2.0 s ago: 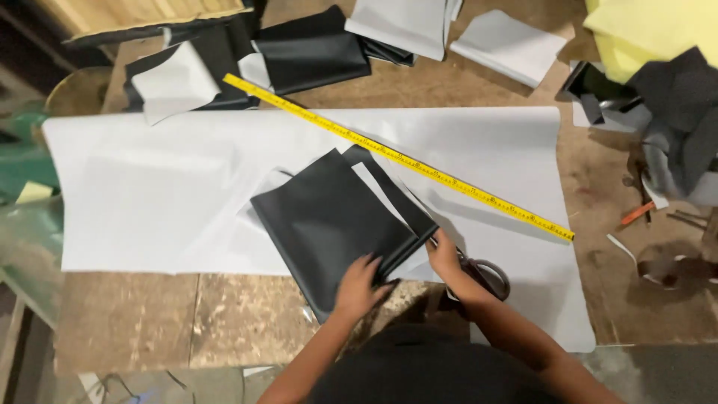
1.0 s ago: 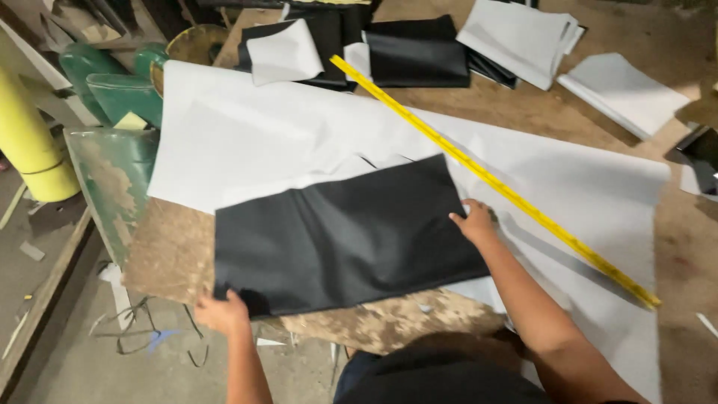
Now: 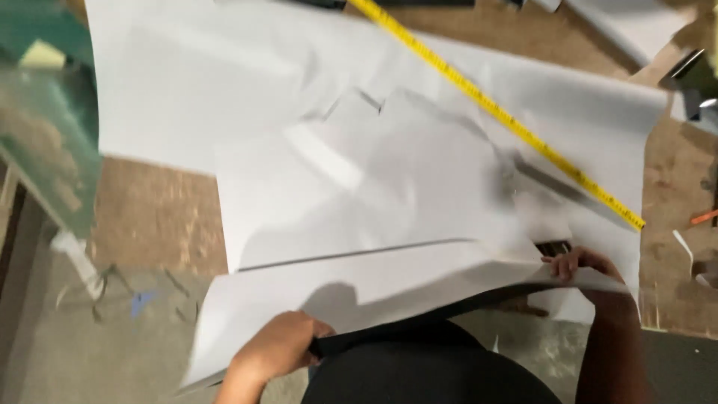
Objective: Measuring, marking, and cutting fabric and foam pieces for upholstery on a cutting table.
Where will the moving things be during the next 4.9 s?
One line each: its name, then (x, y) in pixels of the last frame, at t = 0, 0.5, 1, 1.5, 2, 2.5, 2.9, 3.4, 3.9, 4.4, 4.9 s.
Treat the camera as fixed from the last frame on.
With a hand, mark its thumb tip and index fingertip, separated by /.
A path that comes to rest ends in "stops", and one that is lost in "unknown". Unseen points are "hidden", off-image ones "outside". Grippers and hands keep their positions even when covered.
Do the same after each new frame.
large black vinyl panel with white backing: (376, 269) (410, 299) (373, 225) (351, 196) (187, 106) (221, 170) stops
rounded white-backed vinyl strip: hidden hidden hidden hidden (401, 134) (409, 138) (483, 200) (522, 229) (522, 231) (481, 226) (398, 203)
black vinyl strip with white backing: hidden hidden hidden hidden hidden (379, 170) (410, 170) (430, 140) (418, 248) (380, 184) (372, 182)
left hand: (309, 362)/(323, 355) (303, 369)/(329, 345) (247, 220)/(217, 208) (227, 212)/(231, 214) (50, 241)/(56, 245) (232, 188)/(218, 173) (395, 183)/(390, 167) (381, 158)/(385, 148) (410, 221)/(426, 216) (359, 193)/(359, 183) (349, 183)/(363, 177)
right hand: (591, 257)/(574, 270) (565, 288)/(558, 271) (518, 203)/(530, 193) (504, 168)/(508, 182) (408, 57)/(411, 64) (417, 155)/(440, 158) (507, 208)/(528, 162) (558, 263)/(558, 225) (594, 277)/(571, 283) (534, 230)/(543, 176) (424, 180)/(430, 127)

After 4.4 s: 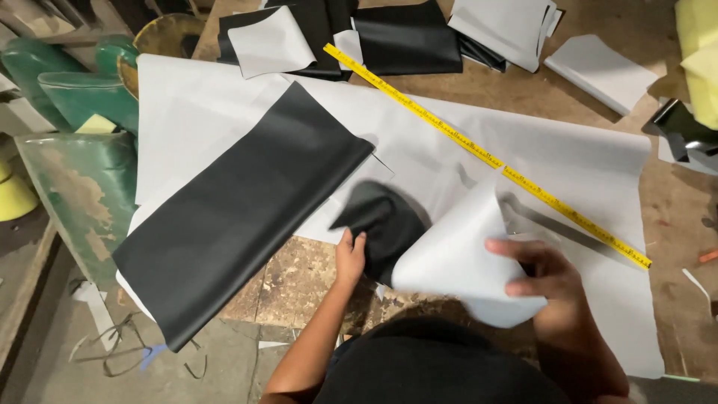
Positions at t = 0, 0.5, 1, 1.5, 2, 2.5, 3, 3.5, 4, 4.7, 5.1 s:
large black vinyl panel with white backing: (241, 213) (241, 213) (241, 213) (241, 213) (241, 213) (241, 213) (241, 213) (245, 225) (247, 241) (254, 242) (244, 248)
rounded white-backed vinyl strip: (471, 258) (394, 239) (375, 261) (411, 269) (411, 260) (383, 232) (253, 212) (253, 212) (244, 228) (257, 230) (224, 208)
black vinyl strip with white backing: (381, 224) (374, 223) (366, 222) (368, 260) (364, 302) (339, 283) (315, 264) (315, 264) (315, 264) (313, 284) (293, 257)
left hand: (361, 233)/(362, 224) (348, 221)/(362, 216) (326, 220)/(343, 234) (351, 241)/(337, 227) (380, 242)/(383, 241) (369, 223)/(343, 200) (178, 202)/(140, 209) (180, 327)/(164, 350) (209, 363)/(209, 371) (198, 358)/(204, 367) (175, 369)/(185, 376)
right hand: (518, 260)/(518, 209) (415, 217)/(418, 171) (389, 239)/(398, 218) (422, 267)/(422, 230) (434, 267)/(434, 233) (426, 249)/(439, 205) (421, 247)/(422, 222) (374, 262)/(368, 251) (291, 229)/(302, 207) (304, 237)/(306, 230) (270, 205)/(270, 193)

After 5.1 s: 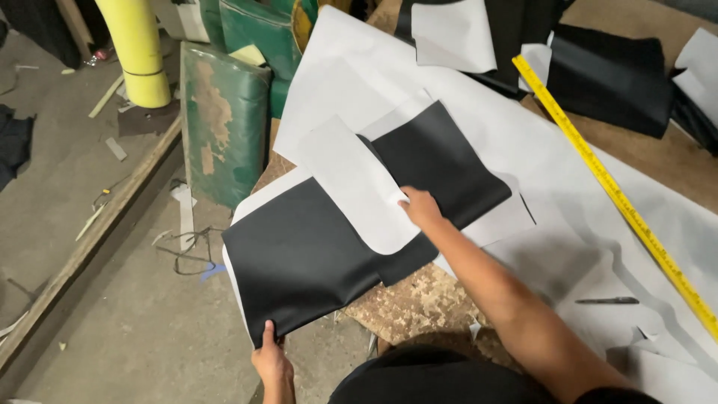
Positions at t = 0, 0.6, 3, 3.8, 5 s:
large black vinyl panel with white backing: (353, 230) (353, 225) (400, 245) (377, 285) (422, 267)
folded black vinyl panel: (611, 81) (611, 81) outside (479, 280) (544, 310)
small white vinyl cutout: (503, 218) (503, 218) hidden (488, 218) (621, 329)
left hand: (266, 321)/(268, 328) (264, 304)/(264, 305) (346, 271)/(331, 260) (324, 299)/(311, 293) (386, 263)/(372, 230)
right hand: (399, 202)/(402, 188) (389, 246)/(384, 228) (710, 55)/outside (505, 214)/(526, 204) (644, 336)/(653, 321)

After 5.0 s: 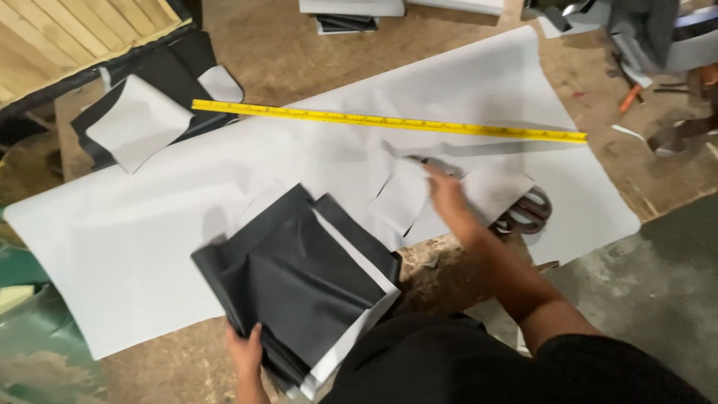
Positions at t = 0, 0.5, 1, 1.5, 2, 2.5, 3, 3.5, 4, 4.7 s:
large black vinyl panel with white backing: (294, 286) (294, 284) (289, 283) (289, 283) (289, 283) (289, 283) (286, 283) (286, 287) (241, 322) (221, 362)
folded black vinyl panel: (359, 236) (371, 238) (371, 238) (371, 238) (371, 238) (371, 238) (371, 238) (371, 238) (324, 284) (237, 306)
small white vinyl cutout: (402, 196) (439, 201) (427, 202) (427, 202) (427, 202) (437, 216) (442, 212) (443, 211) (425, 191) (267, 344)
small white vinyl cutout: (496, 191) (496, 191) (489, 187) (481, 185) (485, 184) (465, 204) (473, 199) (475, 194) (436, 155) (292, 307)
left hand: (259, 320)/(225, 312) (365, 265)/(335, 246) (370, 260)/(335, 249) (364, 259)/(330, 253) (363, 260)/(330, 251) (362, 262)/(332, 251) (357, 264)/(349, 242) (339, 261)/(333, 254) (165, 393)/(142, 386) outside
right hand: (427, 178)/(421, 165) (471, 193)/(474, 181) (457, 197)/(464, 188) (449, 206)/(455, 189) (456, 198)/(457, 191) (473, 192)/(476, 186) (488, 189)/(489, 185) (487, 186)/(488, 183) (420, 140)/(419, 128) (277, 332)/(283, 323)

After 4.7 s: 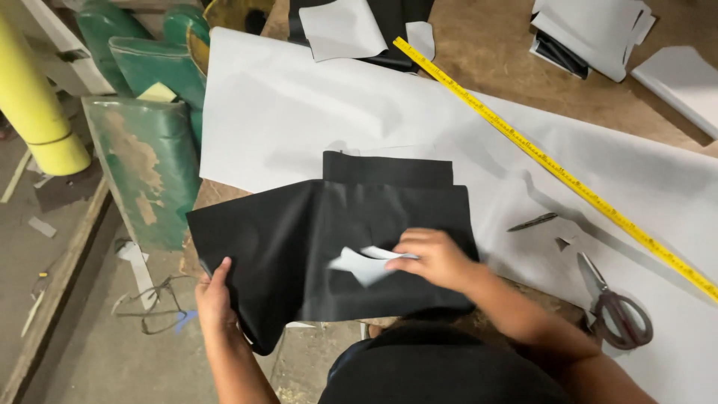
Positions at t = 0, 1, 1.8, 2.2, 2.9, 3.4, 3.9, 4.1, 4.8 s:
large black vinyl panel with white backing: (297, 252) (366, 234) (292, 252) (294, 251) (305, 251) (310, 248) (378, 227) (391, 236) (360, 230)
folded black vinyl panel: (398, 219) (407, 245) (407, 245) (407, 245) (407, 245) (407, 245) (407, 245) hidden hidden
small white vinyl cutout: (365, 266) hidden (339, 267) (337, 255) (342, 211) (344, 187) hidden hidden hidden
small white vinyl cutout: (387, 254) hidden (379, 235) (371, 207) (359, 166) hidden hidden hidden hidden
left hand: (227, 253)/(229, 258) (402, 221)/(401, 220) (202, 251)/(210, 248) (209, 259)/(205, 252) (219, 257)/(214, 250) (216, 238)/(211, 227) (399, 210)/(397, 200) (364, 216)/(359, 204) (329, 217)/(306, 217)
right hand: (388, 262)/(395, 260) (403, 263)/(402, 248) (345, 273)/(353, 280) (359, 218)/(365, 230) (343, 145)/(348, 133) (359, 244)/(349, 242) (380, 301)/(374, 299) (404, 317)/(404, 300) (495, 293)/(494, 284)

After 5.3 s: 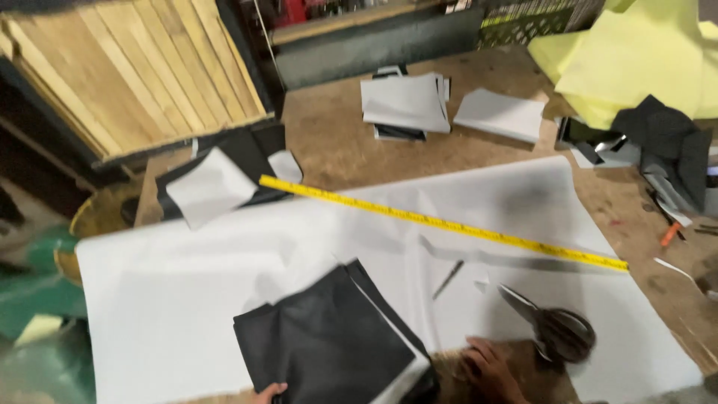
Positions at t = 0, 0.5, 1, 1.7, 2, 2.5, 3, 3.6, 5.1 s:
large black vinyl panel with white backing: (325, 342) (192, 150) (220, 174) stops
folded white vinyl panel: (500, 114) (500, 114) (500, 114) (500, 114) (498, 110) (461, 118) (419, 266) (240, 160) hidden
yellow foam sheet: (639, 56) (639, 56) (639, 56) (639, 56) (639, 56) (639, 56) (639, 56) (639, 56) (673, 73)
left hand: (287, 376)/(273, 374) (157, 139)/(152, 139) (259, 235)/(256, 243) (397, 278)/(391, 269) (400, 263)/(389, 252) (393, 284)/(374, 269) (394, 286)/(379, 274) (246, 190)/(212, 192) unknown
right hand: (462, 360)/(462, 349) (456, 371)/(464, 350) (455, 368)/(462, 344) (500, 184)/(498, 176) (504, 149)/(504, 145) (475, 153)/(466, 143) (423, 317)/(412, 317) (464, 297)/(458, 292) (634, 65)/(630, 67)

